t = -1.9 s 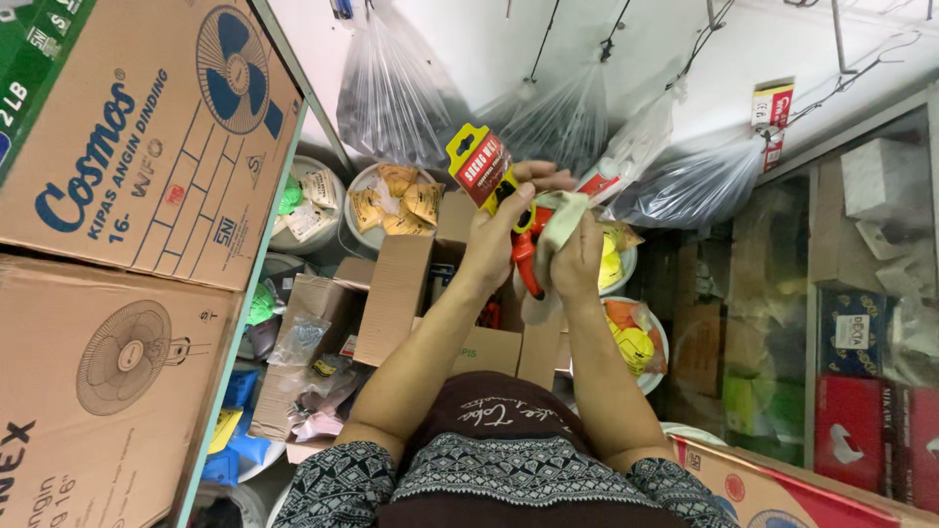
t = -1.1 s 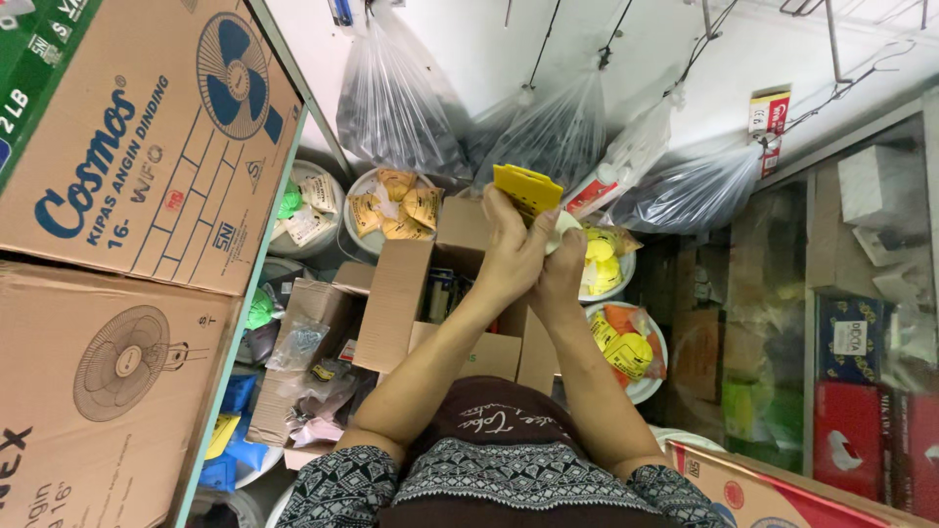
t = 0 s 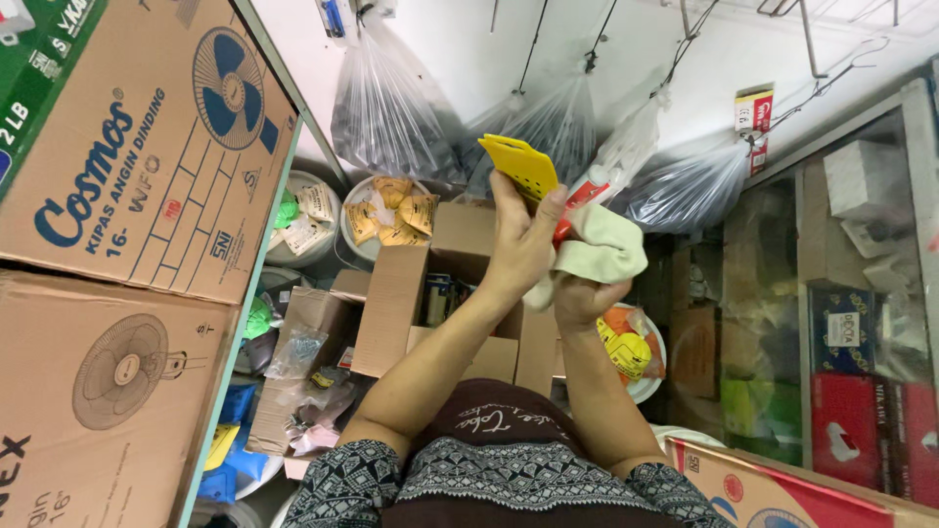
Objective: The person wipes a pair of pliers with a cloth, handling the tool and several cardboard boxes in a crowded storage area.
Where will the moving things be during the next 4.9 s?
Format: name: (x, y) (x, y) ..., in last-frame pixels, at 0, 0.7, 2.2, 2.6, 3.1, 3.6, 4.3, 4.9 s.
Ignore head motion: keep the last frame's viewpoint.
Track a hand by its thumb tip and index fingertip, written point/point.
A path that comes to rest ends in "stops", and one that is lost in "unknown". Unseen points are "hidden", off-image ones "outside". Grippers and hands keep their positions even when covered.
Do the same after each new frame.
red-handled pliers on yellow card: (543, 198) (522, 204) (535, 199) (565, 215) (556, 221) (566, 234) (553, 215) (574, 218)
pale green cloth: (599, 249) (541, 289) (593, 242) (592, 246) (617, 249) (591, 258) (574, 237) (584, 231)
left hand: (555, 187)/(530, 164) (549, 200)/(529, 185) (536, 200)/(542, 187) (557, 237)/(556, 208) (550, 240)/(546, 218) (557, 256)/(548, 229) (536, 243)/(534, 216) (548, 249)/(555, 217)
right hand: (580, 236)/(581, 220) (569, 222)/(535, 227) (578, 243)/(577, 218) (572, 244)/(583, 220) (606, 246)/(613, 219) (609, 228)/(588, 205) (552, 233)/(568, 202) (565, 235)/(575, 202)

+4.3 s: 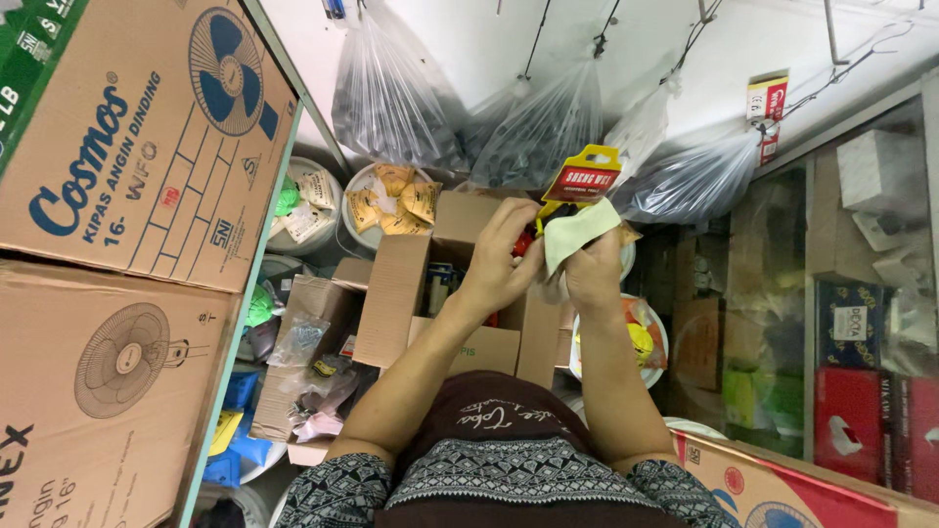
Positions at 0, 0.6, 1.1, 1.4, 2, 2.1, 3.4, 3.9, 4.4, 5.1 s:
red-handled pliers on yellow card: (558, 213) (579, 216) (549, 206) (529, 167) outside outside outside outside hidden hidden
pale green cloth: (578, 235) (588, 229) (589, 224) (585, 196) (569, 60) (566, 22) outside outside (480, 228) (502, 328)
left hand: (540, 241)/(539, 213) (552, 247)/(560, 214) (547, 217)/(545, 205) (523, 175)/(527, 162) outside outside outside outside (466, 224)/(479, 225) (457, 351)/(453, 344)
right hand: (556, 231)/(573, 199) (569, 233)/(579, 199) (572, 228)/(577, 206) (585, 185)/(585, 159) (555, 35)/(547, 12) outside outside outside (482, 254)/(489, 225) (516, 321)/(518, 322)

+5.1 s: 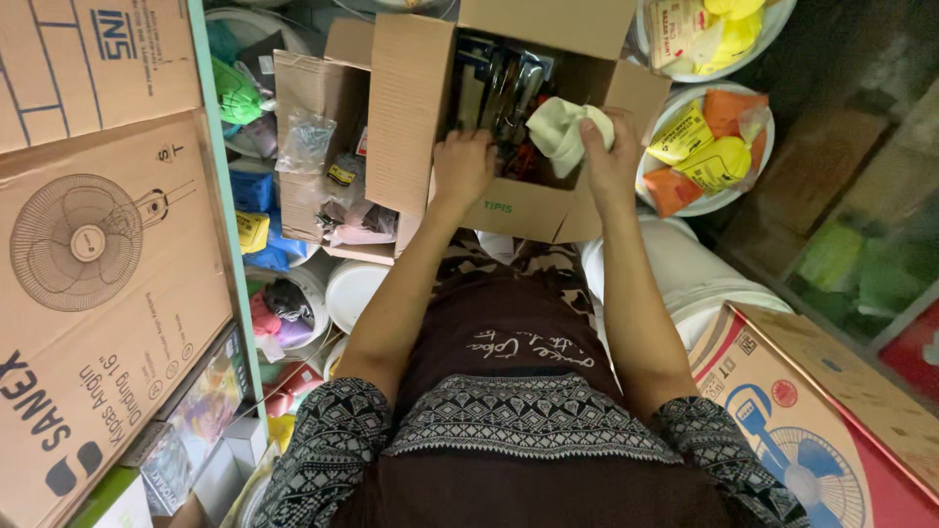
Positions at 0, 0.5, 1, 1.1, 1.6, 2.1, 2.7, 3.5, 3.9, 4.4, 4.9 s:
pale green cloth: (563, 132) (551, 196) (533, 225) (528, 224) (515, 172) (518, 170) (522, 211) (656, 165) (750, 302) (774, 296) (701, 323)
orange-handled long-nose pliers: hidden (534, 119) (534, 119) (534, 119) (530, 110) (526, 101) (523, 140) (623, 262) (605, 357) (649, 408) (617, 455)
left hand: (495, 154)/(491, 143) (504, 238)/(497, 233) (489, 206)/(485, 210) (489, 204)/(490, 201) (540, 104)/(527, 96) (541, 76)/(526, 79) (522, 114)/(537, 97) (642, 235)/(654, 187) (603, 302)/(675, 177) (610, 337)/(665, 289) (593, 353)/(643, 332)
right hand: (586, 125)/(588, 123) (549, 187)/(551, 153) (512, 200)/(519, 182) (508, 180)/(523, 153) (509, 124)/(522, 111) (517, 141)/(521, 142) (531, 185)/(529, 171) (738, 138)/(713, 101) (766, 384)/(871, 268) (848, 287)/(861, 208) (677, 337)/(710, 317)

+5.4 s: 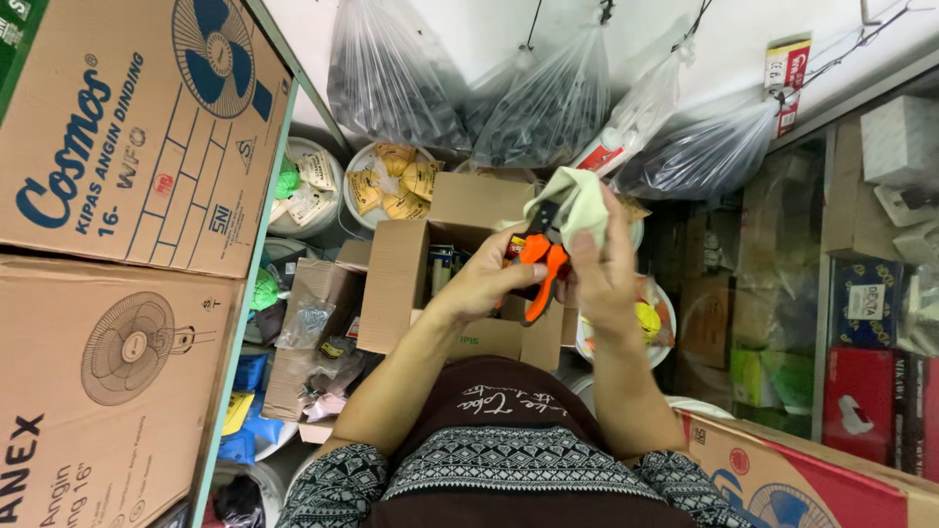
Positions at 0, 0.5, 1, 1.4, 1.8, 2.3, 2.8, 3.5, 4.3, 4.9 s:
pale green cloth: (577, 205) (568, 201) (617, 176) (578, 189) (568, 198) (586, 200) (550, 198) (591, 215) (579, 206) (586, 206)
orange-handled long-nose pliers: (541, 249) (532, 234) (541, 231) (544, 228) (553, 229) (547, 201) (529, 195) (537, 199) (549, 207) (549, 208)
left hand: (541, 269)/(557, 243) (540, 252)/(548, 230) (551, 252)/(549, 218) (547, 253)/(541, 194) (567, 246)/(552, 214) (542, 216)/(542, 205) (521, 207)/(529, 198) (538, 217)/(523, 190) (545, 230)/(538, 189) (540, 225)/(535, 196)
right hand: (580, 227)/(593, 182) (568, 224)/(576, 179) (645, 181)/(643, 156) (572, 195)/(591, 171) (584, 209)/(585, 184) (580, 206)/(592, 184) (545, 227)/(552, 178) (609, 228)/(615, 195) (594, 213)/(590, 189) (588, 204)/(599, 189)

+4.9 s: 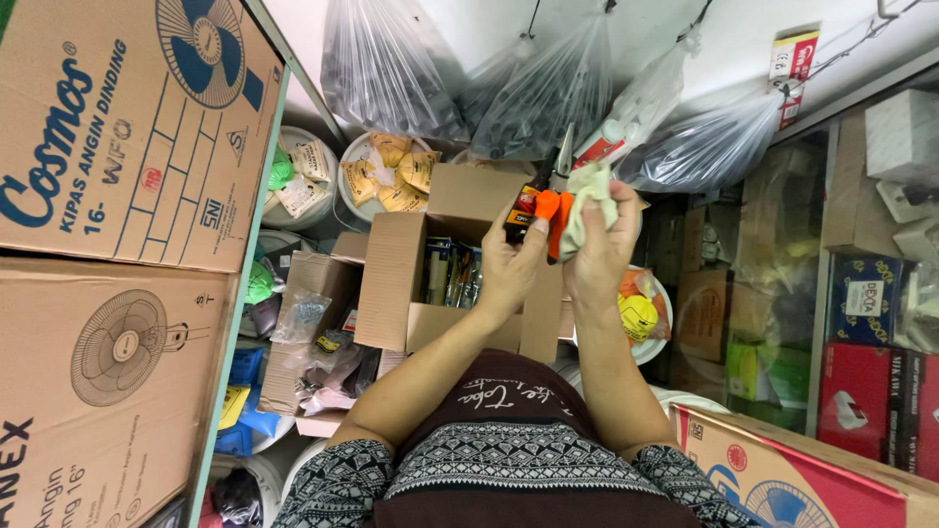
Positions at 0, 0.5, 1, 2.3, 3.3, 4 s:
pale green cloth: (590, 202) (594, 202) (560, 202) (554, 204) (577, 217) (559, 252)
orange-handled long-nose pliers: (552, 204) (553, 210) (533, 199) (518, 209) (528, 213) (506, 195)
left hand: (543, 220)/(538, 191) (543, 227)/(545, 201) (537, 204)/(524, 177) (499, 192)/(524, 159) (539, 211)/(535, 186) (485, 178)/(507, 158)
right hand: (592, 200)/(603, 186) (611, 207)/(616, 190) (555, 222)/(556, 207) (553, 220)/(555, 193) (592, 210)/(579, 205) (586, 248)/(569, 223)

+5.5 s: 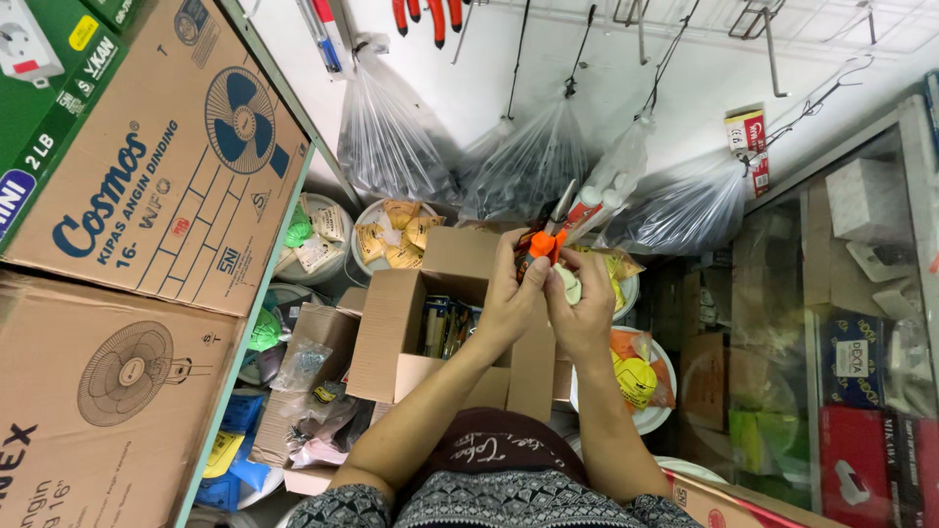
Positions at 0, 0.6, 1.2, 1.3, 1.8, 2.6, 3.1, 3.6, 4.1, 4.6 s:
pale green cloth: (566, 282) (632, 268) (841, 189) (864, 166) outside (916, 86) (901, 98) (844, 140) (784, 100) (825, 66)
orange-handled long-nose pliers: (546, 243) (625, 239) (837, 127) (865, 102) outside outside outside (907, 26) outside outside
left hand: (544, 259)/(535, 233) (612, 256)/(611, 224) (808, 151)/(813, 109) (823, 132)/(825, 83) (926, 25)/outside (891, 23)/outside outside outside outside outside
right hand: (549, 271)/(561, 252) (617, 252)/(651, 220) (831, 158)/(871, 131) (857, 133)/(899, 107) outside (929, 38)/outside outside (932, 64)/(915, 40) (898, 32)/(889, 22) (920, 5)/outside

